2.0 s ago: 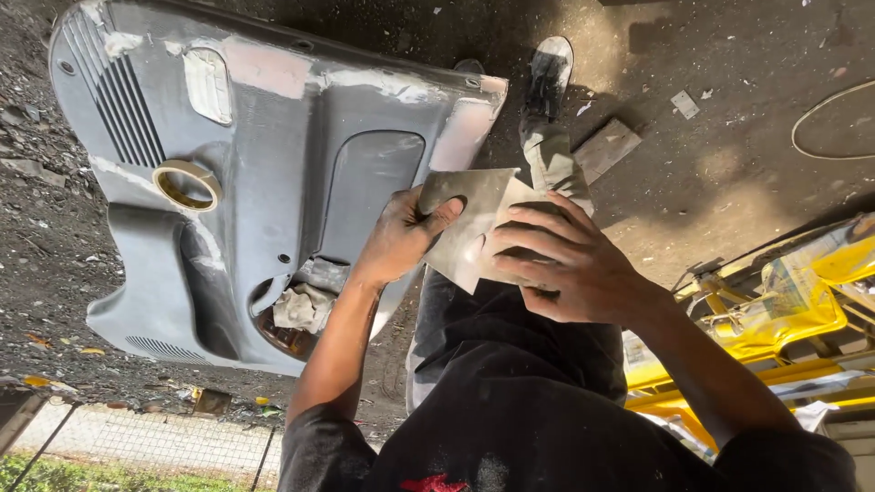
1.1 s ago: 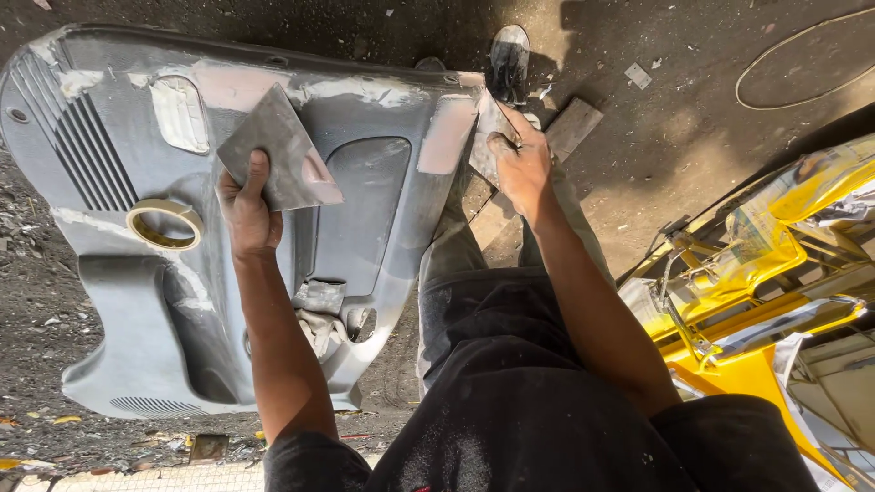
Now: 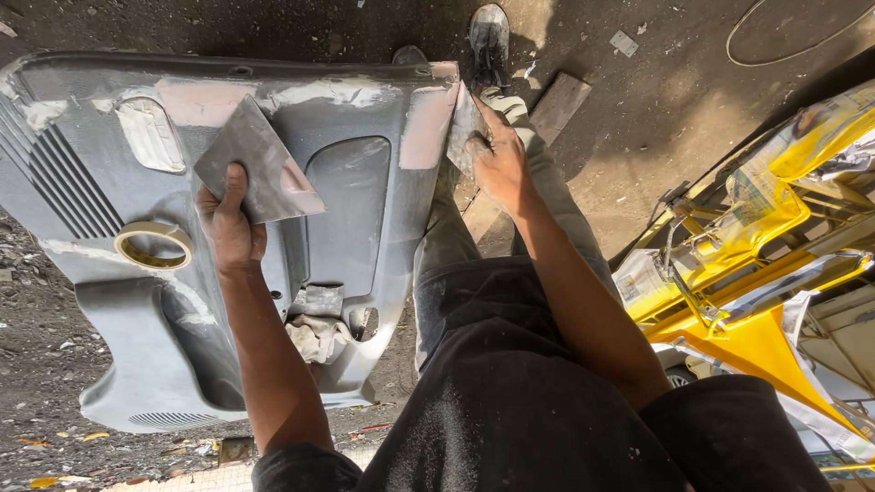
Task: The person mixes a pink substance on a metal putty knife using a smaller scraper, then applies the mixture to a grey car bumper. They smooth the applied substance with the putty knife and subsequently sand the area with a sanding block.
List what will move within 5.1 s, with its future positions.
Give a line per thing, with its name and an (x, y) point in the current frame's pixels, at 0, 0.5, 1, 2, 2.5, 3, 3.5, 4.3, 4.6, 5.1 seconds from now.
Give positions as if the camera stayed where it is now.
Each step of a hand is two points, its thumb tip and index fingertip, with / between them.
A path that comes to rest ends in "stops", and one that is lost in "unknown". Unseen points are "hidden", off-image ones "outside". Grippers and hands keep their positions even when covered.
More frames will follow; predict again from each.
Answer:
wide metal putty knife with pink filler: (256, 167) (260, 167) (259, 166) (266, 164) (436, 232) (331, 182) (268, 162) (270, 162) stops
smaller metal scraper: (465, 130) (431, 134) (471, 128) (443, 160) (508, 217) (477, 207) (472, 143) (433, 149) (472, 159) (460, 151)
left hand: (233, 169)/(240, 159) (235, 168)/(242, 158) (235, 169)/(242, 159) (244, 169)/(249, 159) (418, 220)/(424, 221) (313, 187)/(315, 176) (244, 165)/(248, 152) stops
right hand: (471, 140)/(472, 92) (407, 153)/(435, 94) (475, 139)/(481, 90) (453, 194)/(446, 144) (523, 254)/(495, 245) (497, 226)/(484, 215) (474, 150)/(487, 126) (442, 174)/(441, 137) (473, 170)/(477, 141) (444, 169)/(454, 137)

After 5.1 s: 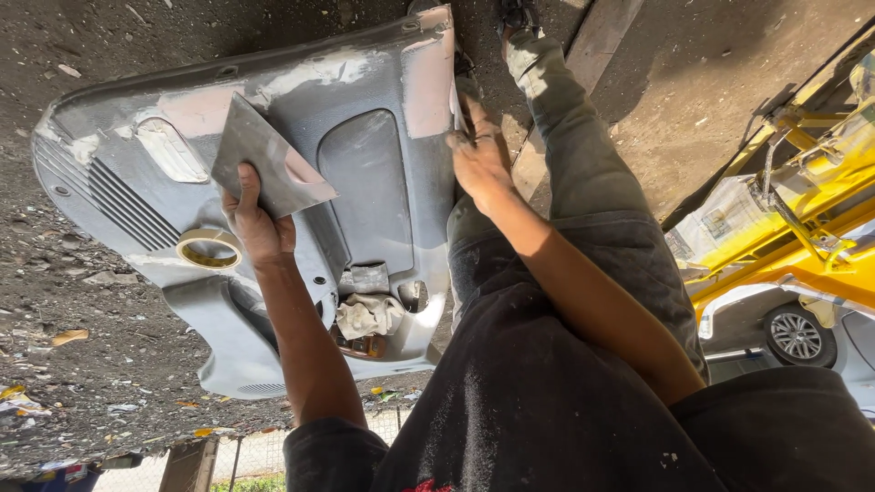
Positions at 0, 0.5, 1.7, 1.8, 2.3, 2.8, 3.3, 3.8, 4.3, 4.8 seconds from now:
smaller metal scraper: (461, 112) (403, 152) (398, 138) (380, 143) (474, 101) (470, 83) (419, 92) (458, 110) (481, 96) (459, 117)
right hand: (446, 136)/(453, 97) (413, 173)/(411, 131) (378, 160)/(412, 115) (366, 169)/(394, 120) (481, 125)/(481, 75) (467, 107)/(482, 58) (384, 121)/(424, 77) (456, 135)/(457, 81) (484, 114)/(488, 65) (442, 138)/(453, 102)

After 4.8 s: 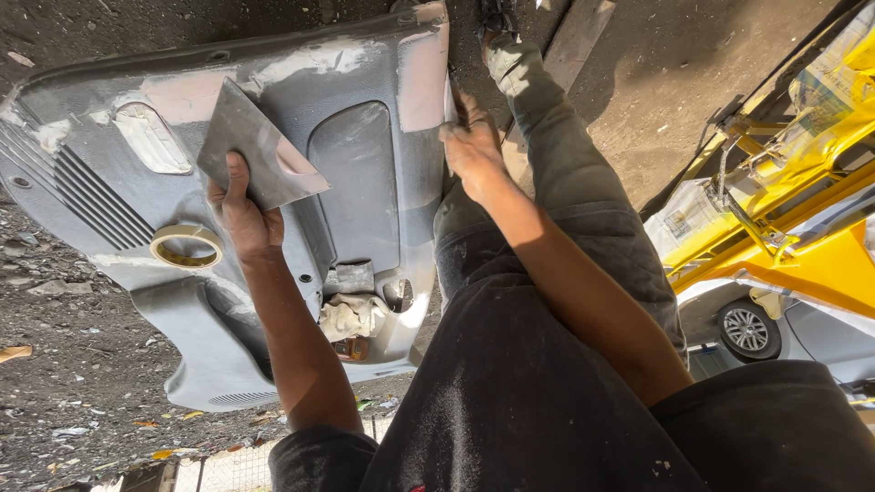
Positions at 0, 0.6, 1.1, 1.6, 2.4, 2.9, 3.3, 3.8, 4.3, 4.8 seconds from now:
wide metal putty knife with pink filler: (256, 150) (262, 152) (472, 189) (571, 112) (440, 147) (432, 158) (511, 105) (377, 100) (243, 95) (236, 85)
smaller metal scraper: (454, 109) (521, 159) (526, 190) (560, 167) (588, 125) (634, 56) (604, 35) (535, 28) outside outside
left hand: (230, 158)/(235, 143) (245, 161)/(247, 147) (451, 176)/(455, 173) (573, 134)/(564, 123) (416, 150)/(415, 153) (425, 173)/(424, 181) (488, 93)/(486, 93) (353, 107)/(360, 107) (218, 106)/(226, 103) (212, 91)/(223, 89)
right hand: (437, 129)/(448, 95) (524, 180)/(513, 138) (541, 224)/(526, 204) (573, 201)/(557, 183) (733, 41)/outside (647, 103)/outside (643, 69)/(609, 73) (576, 46)/(530, 47) outside outside

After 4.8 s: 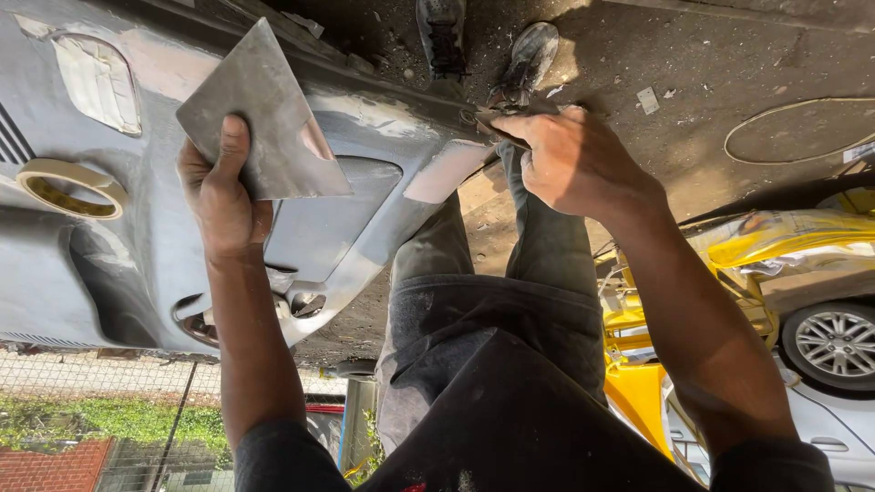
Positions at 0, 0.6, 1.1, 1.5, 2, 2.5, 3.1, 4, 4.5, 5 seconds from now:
wide metal putty knife with pink filler: (261, 120) (265, 119) (402, 215) (461, 252) (425, 227) (439, 230) (439, 215) (444, 208) (401, 222) (398, 275)
smaller metal scraper: (517, 123) (506, 159) (510, 259) (539, 272) (566, 151) (588, 120) (553, 146) (577, 139) (550, 182) (510, 299)
left hand: (230, 122)/(241, 113) (230, 123)/(239, 110) (376, 218)/(385, 220) (441, 247)/(451, 255) (399, 224)/(404, 212) (417, 226)/(420, 215) (418, 211)/(422, 205) (422, 208)/(424, 197) (374, 224)/(374, 208) (362, 268)/(368, 252)
right hand: (526, 156)/(497, 123) (509, 205)/(493, 152) (520, 297)/(509, 259) (522, 333)/(522, 295) (543, 204)/(550, 163) (551, 173)/(569, 132) (513, 193)/(533, 164) (541, 177)/(562, 144) (509, 200)/(539, 170) (505, 349)/(506, 291)

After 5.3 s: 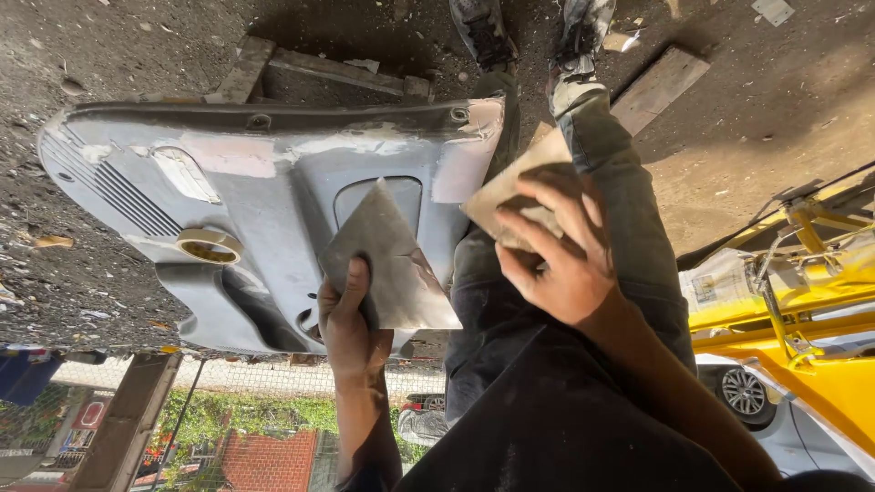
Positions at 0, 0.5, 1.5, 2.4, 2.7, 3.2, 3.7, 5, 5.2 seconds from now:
wide metal putty knife with pink filler: (387, 262) (308, 274) (537, 213) (388, 169) (260, 120) (258, 121) (258, 124) (379, 173) (467, 208)
smaller metal scraper: (522, 191) (464, 180) (584, 263) (572, 209) (552, 138) (538, 131) (547, 128) (568, 176) (567, 237)
left hand: (356, 270)/(369, 256) (282, 283)/(288, 265) (541, 243)/(532, 225) (372, 168)/(369, 154) (227, 112)/(233, 90) (228, 117)/(233, 97) (224, 117)/(230, 100) (362, 172)/(362, 155) (448, 216)/(453, 226)
right hand: (498, 259)/(500, 225) (440, 234)/(457, 187) (582, 319)/(564, 281) (583, 265)/(564, 217) (555, 193)/(544, 128) (539, 188)/(530, 120) (548, 183)/(537, 114) (565, 235)/(562, 174) (579, 299)/(571, 233)

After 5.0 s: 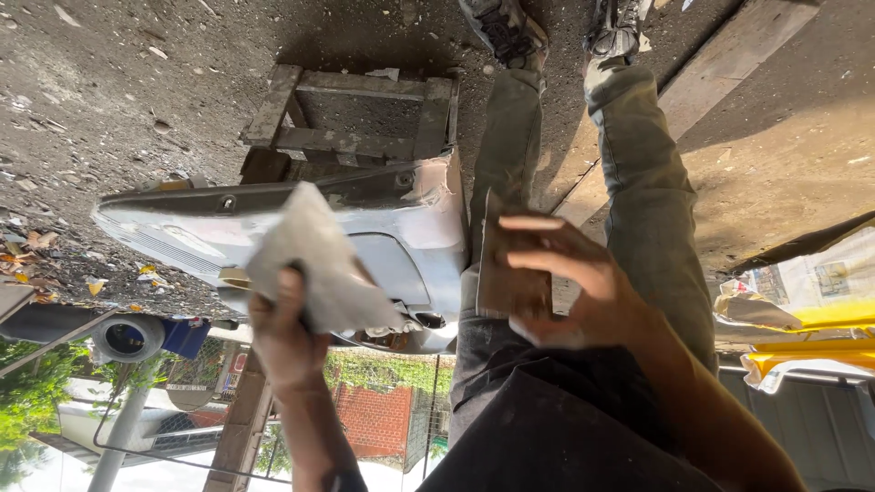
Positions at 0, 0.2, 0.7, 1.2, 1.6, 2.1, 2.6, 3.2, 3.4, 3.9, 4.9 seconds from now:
wide metal putty knife with pink filler: (317, 267) (419, 285) (355, 283) (368, 301) (424, 307) (365, 308) (332, 308) (242, 225) stops
smaller metal scraper: (511, 260) (501, 335) (497, 186) (506, 257) (505, 308) (517, 256) (493, 299) (481, 189) (473, 198) (440, 241) (362, 248)
left hand: (292, 276)/(302, 249) (394, 298)/(405, 304) (325, 292)/(328, 271) (341, 308)/(348, 291) (395, 308)/(405, 296) (338, 313)/(342, 290) (305, 312)/(310, 281) (209, 234)/(217, 208) (207, 233)/(219, 209) (208, 237)/(224, 212) (212, 235)/(226, 213)
right hand: (510, 325)/(501, 261) (514, 402)/(496, 339) (480, 230)/(486, 166) (493, 316)/(495, 253) (522, 388)/(503, 342) (524, 269)/(518, 243) (515, 317)/(499, 296) (482, 215)/(479, 173) (475, 234)/(486, 188) (419, 273)/(453, 207) (329, 265)/(387, 227)

